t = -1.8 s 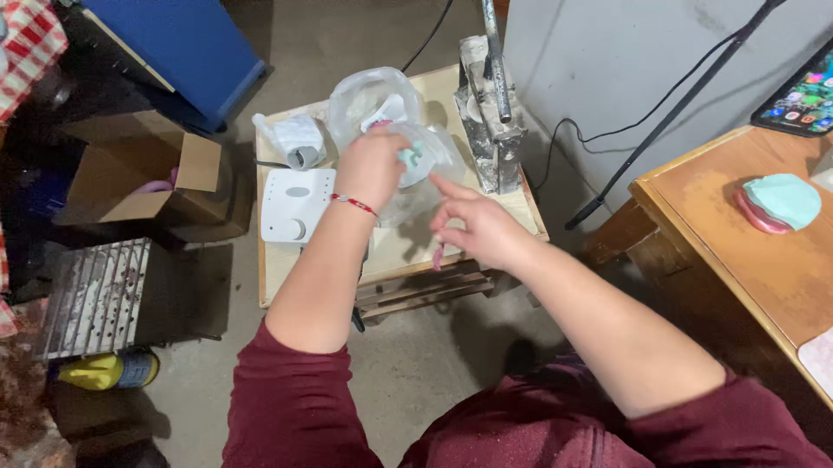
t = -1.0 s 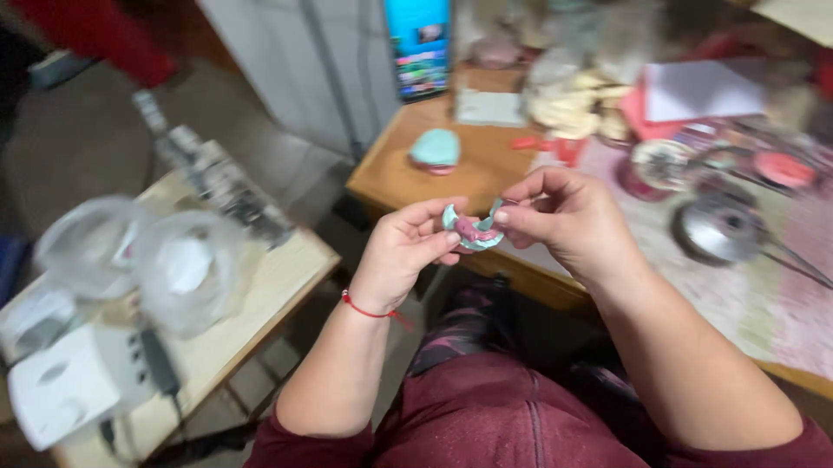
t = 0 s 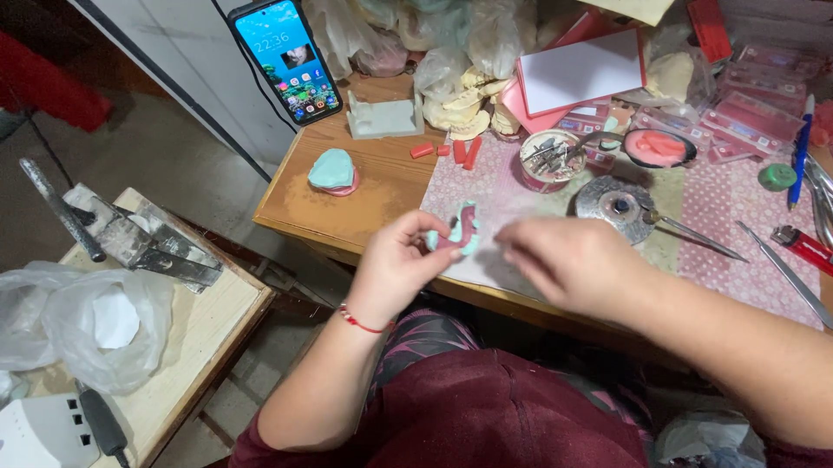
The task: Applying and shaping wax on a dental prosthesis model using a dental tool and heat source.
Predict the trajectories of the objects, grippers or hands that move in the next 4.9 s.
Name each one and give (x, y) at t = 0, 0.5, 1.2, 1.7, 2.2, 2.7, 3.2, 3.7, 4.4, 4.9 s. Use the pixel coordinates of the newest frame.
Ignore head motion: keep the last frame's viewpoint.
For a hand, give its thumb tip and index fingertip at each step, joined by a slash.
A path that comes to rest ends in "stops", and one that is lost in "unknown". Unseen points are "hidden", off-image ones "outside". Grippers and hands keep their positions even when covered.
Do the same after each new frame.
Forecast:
mint green horseshoe dental model: (458, 235) (460, 218) (463, 210) stops
curved dark pink denture base: (461, 234) (461, 214) stops
long red wax roll: (471, 152) (471, 152) (482, 158) (460, 228) (463, 241) (469, 235) (462, 231) (442, 222) (446, 227) (443, 229)
left hand: (459, 253)/(449, 233) (460, 235)/(449, 220) (485, 156)/(480, 150) (464, 235)/(466, 215) (472, 242)/(473, 228) (477, 233)/(477, 222) (470, 230)/(471, 218) (442, 228)/(436, 212) (437, 234)/(441, 218) (435, 232)/(441, 219)
right hand: (504, 255)/(503, 242) (508, 262)/(503, 258) (507, 260)/(510, 257) (472, 232)/(460, 207) (477, 238)/(471, 226) (486, 232)/(480, 220) (477, 228)/(478, 217) (474, 227)/(464, 195) (462, 229)/(460, 219) (462, 231)/(458, 221)

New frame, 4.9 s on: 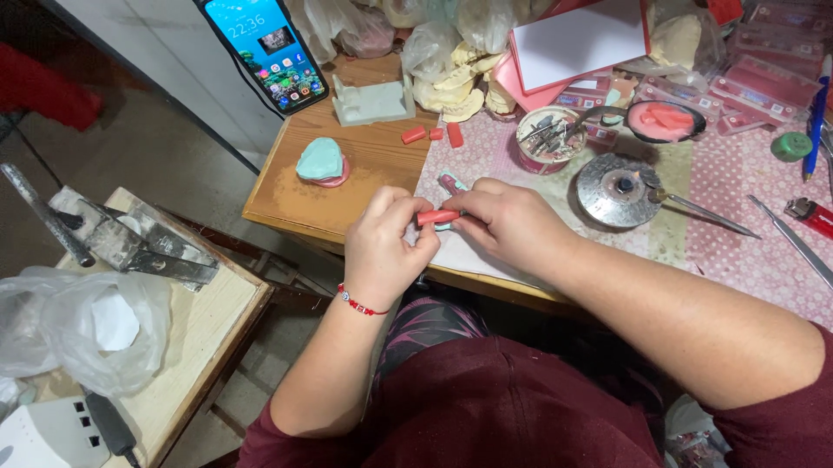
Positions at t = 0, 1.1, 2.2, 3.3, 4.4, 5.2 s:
long red wax roll: (437, 217) (639, 262) (642, 258) (640, 258) (676, 266) (632, 266)
flat steel scalpel: (794, 241) (814, 235) (670, 278) (644, 275) (804, 282) (804, 282)
left hand: (424, 224)/(429, 211) (627, 268)/(627, 254) (632, 268)/(616, 265) (628, 267)/(616, 269) (678, 273)/(666, 261) (641, 271)/(639, 260)
right hand: (452, 222)/(448, 211) (815, 261)/(825, 248) (673, 312)/(656, 283) (659, 308)/(648, 283) (713, 282)/(703, 267) (632, 272)/(627, 254)

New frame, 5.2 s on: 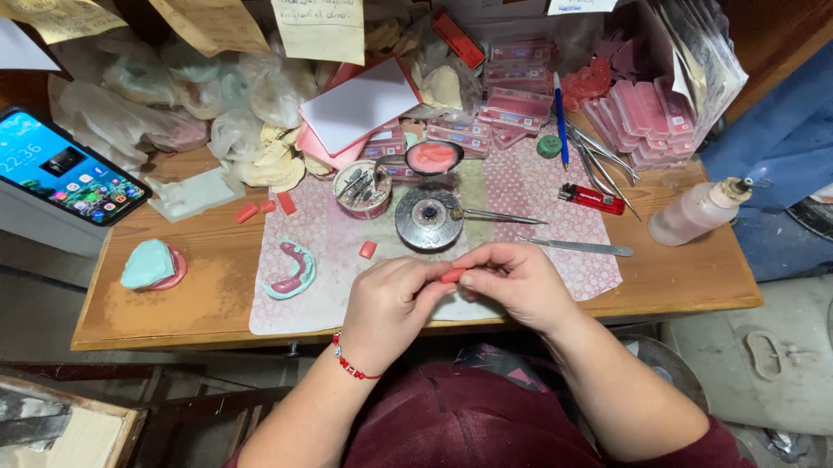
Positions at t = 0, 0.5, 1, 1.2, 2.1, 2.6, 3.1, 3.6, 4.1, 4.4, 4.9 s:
curved dark pink denture base: (298, 273) (298, 273) (298, 273) (298, 273) (298, 273) (298, 273) (298, 273) (298, 273) (298, 273) (281, 250) (287, 246)
long red wax roll: (454, 276) (456, 274) (455, 285) (459, 284) (463, 274) (460, 286) (432, 276) (448, 201) (306, 272) (285, 279) (280, 277)
left hand: (455, 280)/(450, 271) (457, 276)/(457, 264) (463, 279)/(460, 275) (463, 277)/(462, 275) (458, 281)/(457, 267) (455, 285)/(454, 288) (429, 281)/(428, 273) (272, 299)/(239, 281) (246, 305)/(225, 273) (265, 289)/(256, 271) (270, 288)/(262, 276)
right hand: (461, 279)/(454, 265) (468, 270)/(458, 270) (464, 276)/(459, 282) (464, 276)/(459, 284) (474, 268)/(461, 277) (466, 286)/(462, 279) (432, 276)/(432, 270) (447, 210)/(454, 190) (299, 283)/(297, 266) (294, 283)/(293, 270) (287, 279)/(281, 271)

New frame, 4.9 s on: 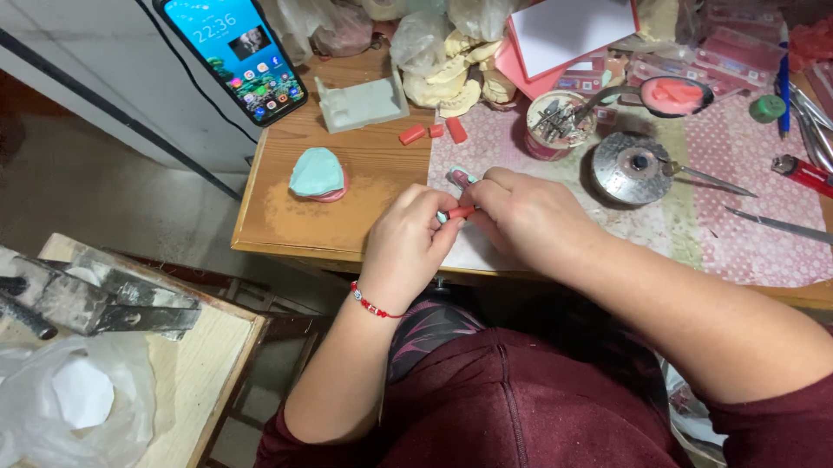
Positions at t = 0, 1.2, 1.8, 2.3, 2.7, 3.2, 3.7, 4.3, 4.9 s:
mint green horseshoe dental model: (458, 192) (457, 197) (461, 199) (459, 202) (469, 212) stops
curved dark pink denture base: (462, 181) (457, 183) (473, 192) (467, 201) (472, 220) stops
long red wax roll: (459, 212) (459, 218) (450, 204) (442, 204) (458, 197) stops
short red wax piece: hidden hidden (548, 195) (532, 203) (538, 212) (554, 222) (643, 247) (648, 241) (644, 233)
flat steel scalpel: (782, 225) (782, 225) (782, 225) (782, 225) (782, 225) (782, 225) (782, 225) (767, 229) (684, 248)
left hand: (457, 222)/(453, 208) (458, 227)/(452, 221) (426, 216)/(434, 172) (479, 230)/(441, 146) (473, 246)/(481, 146) (553, 244)/(546, 203) (657, 255)/(664, 244) (673, 248)/(656, 241) (667, 241)/(645, 239)
right hand: (478, 215)/(477, 205) (467, 215)/(478, 207) (559, 236)/(564, 198) (539, 206)/(543, 198) (542, 223)/(535, 188) (560, 236)/(586, 210) (781, 229)/(774, 226) (813, 233)/(805, 230) (723, 291)/(704, 259)

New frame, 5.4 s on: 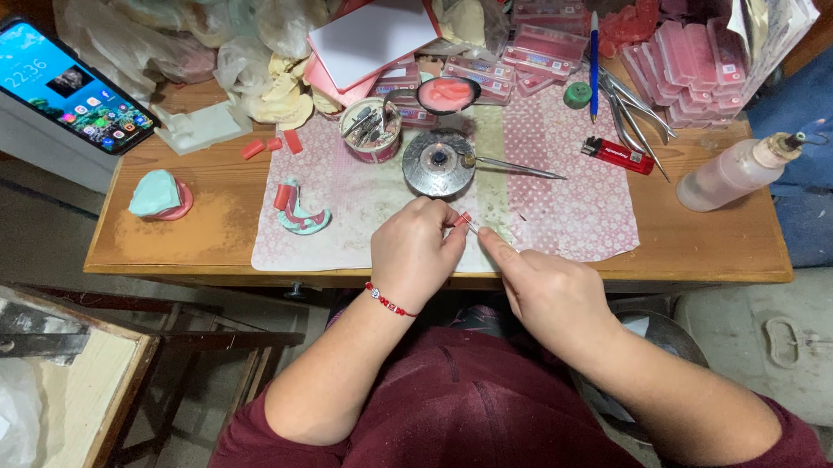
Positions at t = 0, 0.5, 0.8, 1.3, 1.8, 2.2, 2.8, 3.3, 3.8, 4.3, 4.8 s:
short red wax piece: (462, 220) (462, 221) (461, 221) (452, 228) (450, 237) (456, 235) (464, 232) (466, 228) (465, 225) (457, 220) (446, 221)
flat steel scalpel: (475, 231) (475, 230) (473, 234) (535, 211) (569, 209) stops
left hand: (463, 226)/(452, 227) (462, 228)/(451, 226) (466, 223)/(450, 229) (454, 236)/(453, 224) (451, 240)/(450, 228) (447, 249)/(440, 242) (467, 229)/(463, 228) (468, 223)/(464, 226) (464, 221)/(466, 220) (456, 229)/(459, 204) (443, 226)/(450, 207)
right hand: (509, 264)/(483, 236) (512, 266)/(489, 237) (512, 267)/(487, 240) (544, 220)/(554, 213) (457, 242)/(453, 245) (461, 244)/(456, 255) (474, 233)/(465, 228) (471, 228)/(466, 231) (474, 226)/(468, 229) (463, 231)/(460, 214) (454, 218)/(456, 205)

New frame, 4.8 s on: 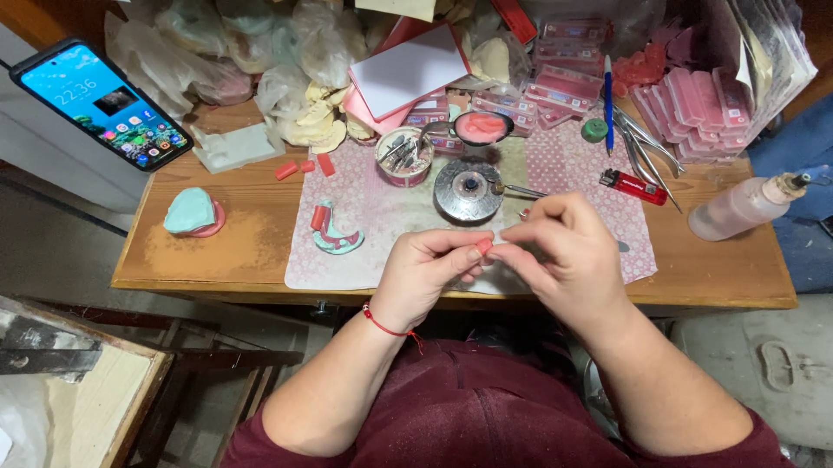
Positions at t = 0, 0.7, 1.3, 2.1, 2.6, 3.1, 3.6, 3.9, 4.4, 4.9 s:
mint green horseshoe dental model: (335, 234) (335, 234) (335, 234) (334, 234) (338, 236) (336, 235) (336, 236) (336, 237) (339, 236) (305, 216)
curved dark pink denture base: (333, 239) (333, 239) (333, 239) (335, 238) (341, 236) (336, 235) (337, 235) (337, 237) (337, 239) (303, 214)
long red wax roll: (319, 218) (319, 218) (319, 218) (318, 217) (326, 215) (322, 218) (324, 222) (325, 223) (320, 221) (285, 209)
short red wax piece: (484, 246) (484, 265) (475, 177) (384, 227) (370, 229) (358, 231) (348, 232) (348, 233) (341, 233) (297, 208)
left hand: (482, 251)/(487, 233) (482, 267)/(491, 260) (431, 305)/(418, 254) (334, 263)/(297, 173) (335, 257)/(320, 194) (328, 255)/(321, 196) (328, 254)/(321, 195) (328, 257)/(323, 198) (327, 256)/(319, 198) (296, 241)/(287, 188)
right hand: (499, 244)/(502, 232) (481, 270)/(482, 258) (482, 178)/(482, 171) (390, 237)/(384, 221) (356, 241)/(354, 231) (354, 242)/(351, 231) (353, 244)/(353, 232) (352, 244)/(352, 235) (367, 226)/(355, 203) (354, 243)/(352, 227)

